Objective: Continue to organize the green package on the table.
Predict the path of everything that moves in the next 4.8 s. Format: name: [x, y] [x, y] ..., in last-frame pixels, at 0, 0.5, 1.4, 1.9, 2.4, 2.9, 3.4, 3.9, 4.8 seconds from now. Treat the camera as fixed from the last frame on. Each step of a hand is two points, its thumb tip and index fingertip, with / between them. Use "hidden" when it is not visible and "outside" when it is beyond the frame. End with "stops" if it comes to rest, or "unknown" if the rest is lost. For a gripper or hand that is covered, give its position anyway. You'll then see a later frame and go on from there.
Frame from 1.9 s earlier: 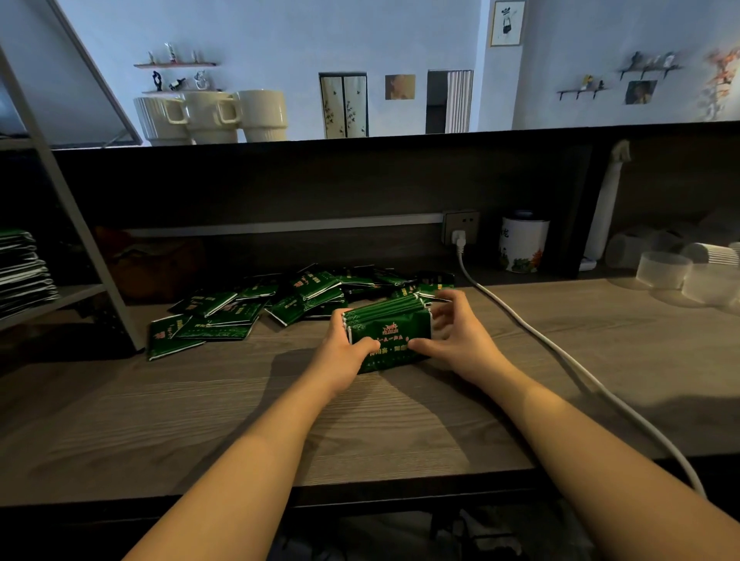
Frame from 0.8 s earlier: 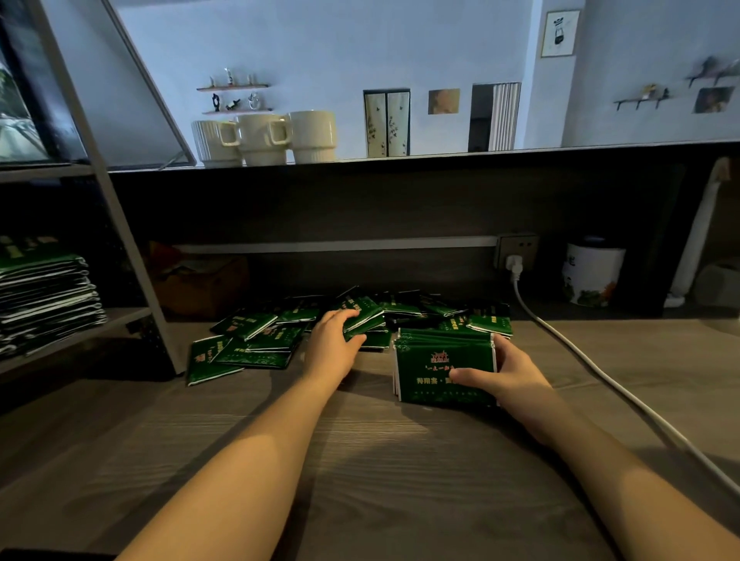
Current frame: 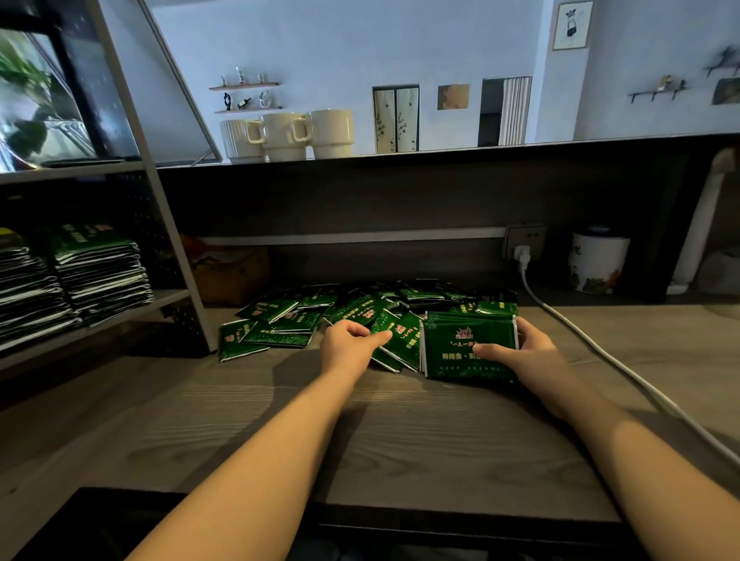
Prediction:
thick stack of green packets: [469, 347] [469, 345] [456, 365] [468, 355] [472, 349] [475, 350] [466, 348] [445, 360] [454, 353]
green packet: [397, 338] [399, 323] [416, 329] [402, 327] [401, 337] [397, 320] [441, 355] hidden hidden
green packet: hidden hidden hidden hidden [358, 315] [358, 315] [358, 315] [358, 315] [375, 312]
left hand: [388, 332]/[368, 335] [376, 330]/[358, 314] [415, 345]/[394, 322] [382, 320]/[373, 325] [391, 317]/[392, 317] [389, 336]/[381, 319] [422, 356]/[415, 342] [426, 376]/[408, 319] [371, 328]/[366, 313]
right hand: [472, 351]/[481, 321] [473, 346]/[482, 320] [462, 368]/[480, 316] [467, 355]/[491, 314] [466, 354]/[490, 314] [471, 358]/[492, 314] [459, 366]/[485, 316] [449, 386]/[464, 327] [456, 373]/[472, 330]

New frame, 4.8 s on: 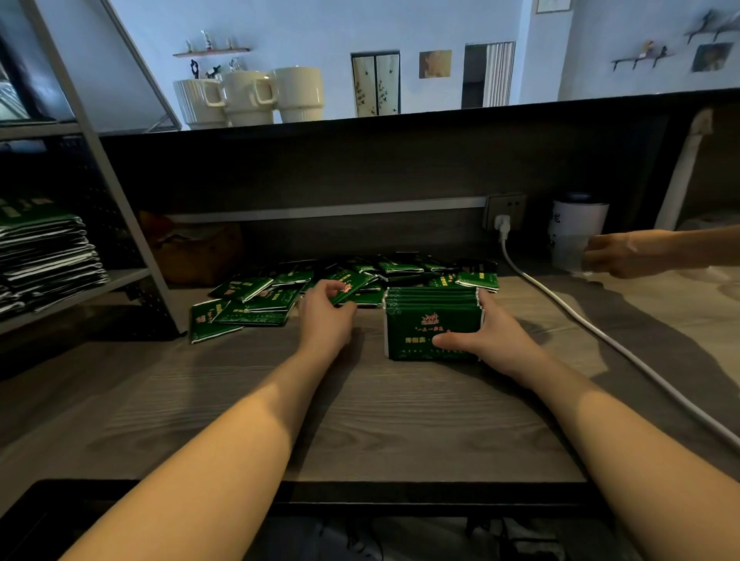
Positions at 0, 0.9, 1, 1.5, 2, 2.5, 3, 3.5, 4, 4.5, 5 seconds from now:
thick stack of green packets: [432, 325] [434, 322] [435, 321] [448, 320] [438, 319] [430, 316] [417, 330] [438, 317] [444, 314] stops
green packet: [350, 286] [337, 273] [346, 277] [386, 311] [354, 269] [411, 333] hidden hidden hidden hidden hidden
green packet: hidden hidden hidden hidden hidden hidden hidden [367, 296] [369, 293] [371, 292] [362, 326]
left hand: [348, 303]/[343, 287] [308, 270]/[314, 273] [312, 278]/[319, 280] [358, 309]/[352, 294] [326, 284]/[330, 278] [394, 327]/[379, 314] [393, 342]/[384, 292] [370, 295]/[367, 283] [391, 273]/[387, 264] [357, 271]/[361, 276] [348, 313]/[341, 314]
right hand: [434, 345]/[450, 301] [434, 334]/[448, 294] [433, 334]/[448, 295] [436, 334]/[450, 297] [437, 330]/[453, 296] [428, 346]/[449, 295] [421, 352]/[436, 302] [439, 335]/[456, 297] [444, 334]/[461, 289] stops

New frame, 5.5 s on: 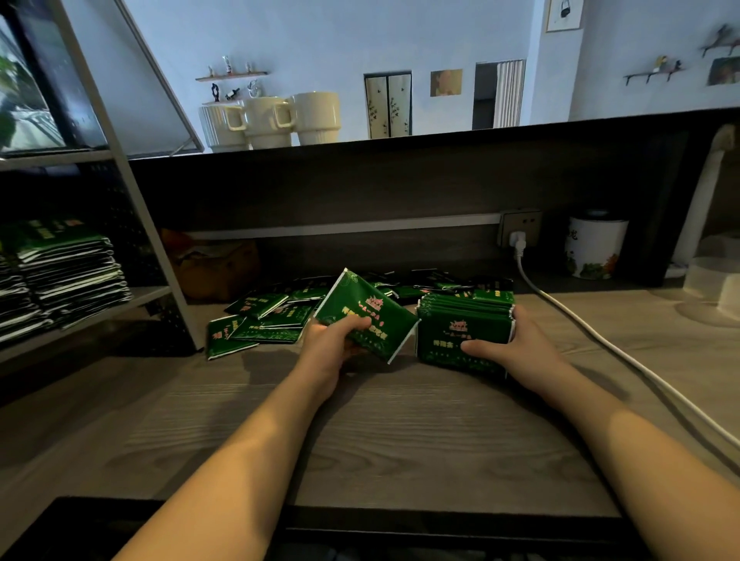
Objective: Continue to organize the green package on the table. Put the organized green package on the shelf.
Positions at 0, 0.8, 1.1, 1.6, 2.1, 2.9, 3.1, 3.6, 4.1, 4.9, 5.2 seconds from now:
thick stack of green packets: [465, 333] [464, 334] [454, 337] [437, 355] [440, 348] [427, 343] [420, 303] [380, 266] [339, 215] [52, 113] [30, 95]
green packet: [365, 316] [426, 350] [425, 348] hidden hidden hidden hidden hidden hidden hidden hidden
left hand: [366, 321]/[357, 311] [403, 350]/[400, 340] [408, 355]/[397, 339] [431, 380]/[402, 318] [431, 372]/[408, 319] [408, 341]/[409, 319] [403, 277]/[407, 289] [356, 233]/[371, 254] [292, 172]/[318, 209] outside/[23, 127] outside
right hand: [462, 347]/[481, 310] [458, 355]/[472, 316] [460, 368]/[469, 312] [445, 381]/[454, 321] [450, 365]/[458, 311] [412, 347]/[414, 323] [417, 277]/[416, 282] [385, 225]/[379, 248] [349, 167]/[338, 186] outside/[56, 111] [10, 13]/[41, 110]

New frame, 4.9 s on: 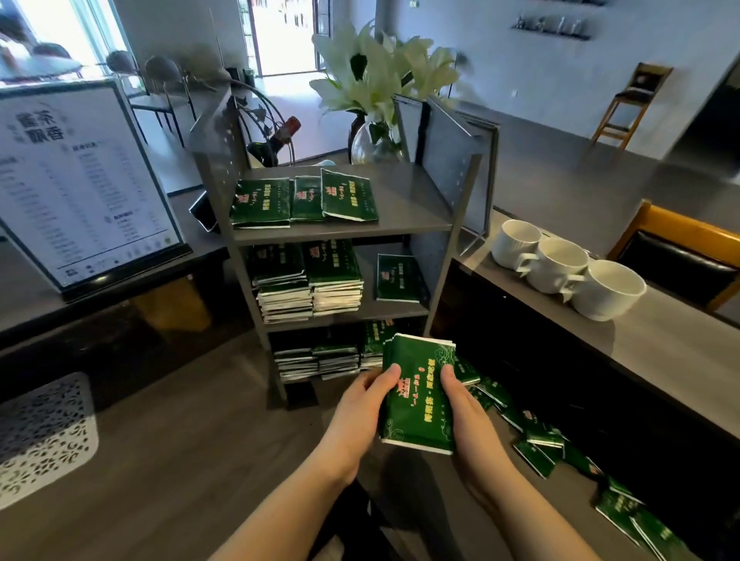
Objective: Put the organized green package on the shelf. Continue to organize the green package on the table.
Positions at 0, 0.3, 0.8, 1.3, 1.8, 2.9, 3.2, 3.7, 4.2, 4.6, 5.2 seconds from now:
thick stack of green packets: [417, 392] [410, 344] [397, 286] [387, 279] [378, 277] stops
small bunch of green packets: hidden hidden hidden hidden hidden [454, 363] [454, 363] [454, 363] [454, 363] [450, 384] [447, 398]
green packet: hidden hidden hidden hidden hidden hidden hidden hidden [491, 391] [487, 391] [484, 406]
left hand: [398, 369]/[401, 375] [386, 335]/[389, 339] [384, 292]/[387, 297] [382, 293]/[383, 304] [370, 289]/[366, 301] [425, 392]/[423, 381] [457, 397]/[451, 396] [475, 387]/[467, 375] [461, 393]/[462, 374] [458, 404]/[457, 402] [452, 414]/[430, 385]
right hand: [438, 370]/[418, 372] [424, 319]/[409, 332] [403, 284]/[401, 290] [395, 274]/[408, 279] [388, 264]/[408, 271] [454, 400]/[463, 387] [481, 408]/[493, 402] [486, 396]/[501, 390] [477, 399]/[492, 382] [479, 415]/[486, 398] [475, 419]/[499, 412]

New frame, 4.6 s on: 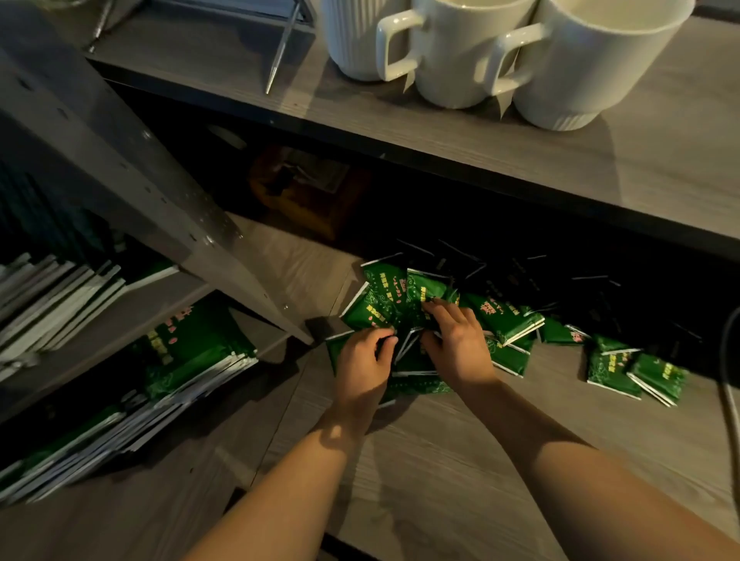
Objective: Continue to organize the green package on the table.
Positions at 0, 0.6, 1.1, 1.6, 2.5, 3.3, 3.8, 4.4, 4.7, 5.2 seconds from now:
small bunch of green packets: [372, 312] [377, 330] [391, 334] [395, 358] [427, 390] [343, 379] [359, 380] [429, 406] [424, 415] [380, 405]
green packet: [425, 296] [428, 319] [454, 321] [473, 358] [439, 387] hidden hidden hidden hidden hidden
green packet: hidden hidden hidden hidden hidden [423, 351] [454, 363] [507, 454] [489, 467] [456, 413]
left hand: [392, 339]/[390, 332] [390, 351]/[348, 321] [385, 335]/[371, 325] [399, 377]/[397, 348] [391, 348]/[381, 351] [333, 374]/[314, 370] [349, 374]/[345, 370] [434, 399]/[413, 389] [451, 432]/[426, 406] [390, 393]/[382, 395]
right hand: [424, 336]/[428, 306] [422, 345]/[450, 316] [455, 338]/[459, 328] [497, 346]/[489, 342] [464, 368]/[465, 350] [408, 368]/[453, 352] [469, 381]/[479, 364] [509, 426]/[512, 383] [470, 423]/[499, 376] [490, 441]/[489, 422]

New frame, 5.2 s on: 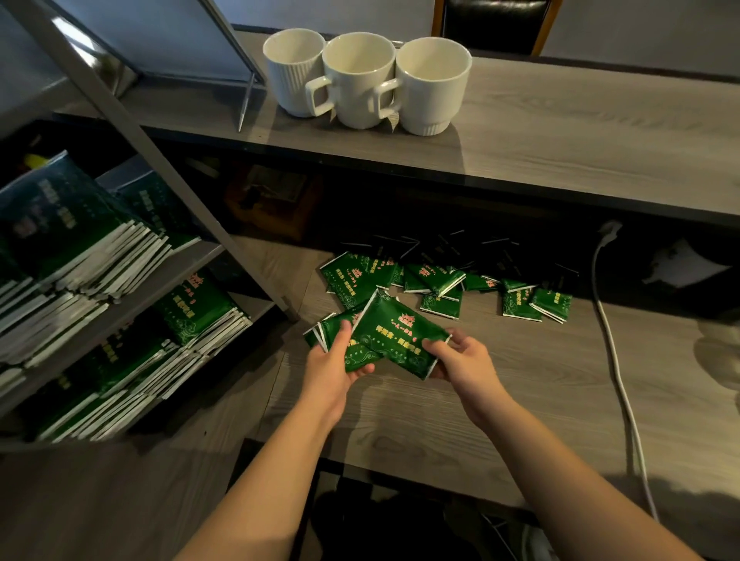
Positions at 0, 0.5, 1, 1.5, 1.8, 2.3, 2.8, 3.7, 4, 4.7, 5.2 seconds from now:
small bunch of green packets: [347, 340] [368, 344] [322, 349] [321, 352] [315, 357] [322, 357] [309, 363] [275, 380] [276, 381] [322, 356] [432, 341]
green packet: [400, 334] [372, 341] hidden hidden hidden hidden hidden hidden hidden hidden hidden
green packet: hidden hidden [381, 330] [377, 335] [384, 336] [381, 337] [314, 359] hidden hidden hidden hidden
green packet: [314, 337] [314, 337] [314, 337] [314, 337] [314, 337] [314, 337] [314, 337] [315, 353] [318, 354] [362, 335] [448, 332]
left hand: [350, 322]/[349, 337] [358, 336]/[358, 340] [316, 346]/[309, 350] [315, 349]/[302, 356] [310, 354]/[300, 357] [324, 344]/[330, 350] [306, 366]/[302, 364] [270, 376]/[268, 377] [270, 385]/[271, 380] [325, 352]/[319, 353] [423, 340]/[423, 330]
right hand: [423, 345]/[425, 338] [393, 331]/[396, 323] [394, 324]/[405, 320] [377, 336]/[408, 329] [395, 330]/[404, 325] [397, 329]/[398, 325] [335, 342]/[341, 337] [336, 353]/[371, 348] [338, 353]/[353, 319] [408, 338]/[406, 334] [456, 341]/[470, 316]

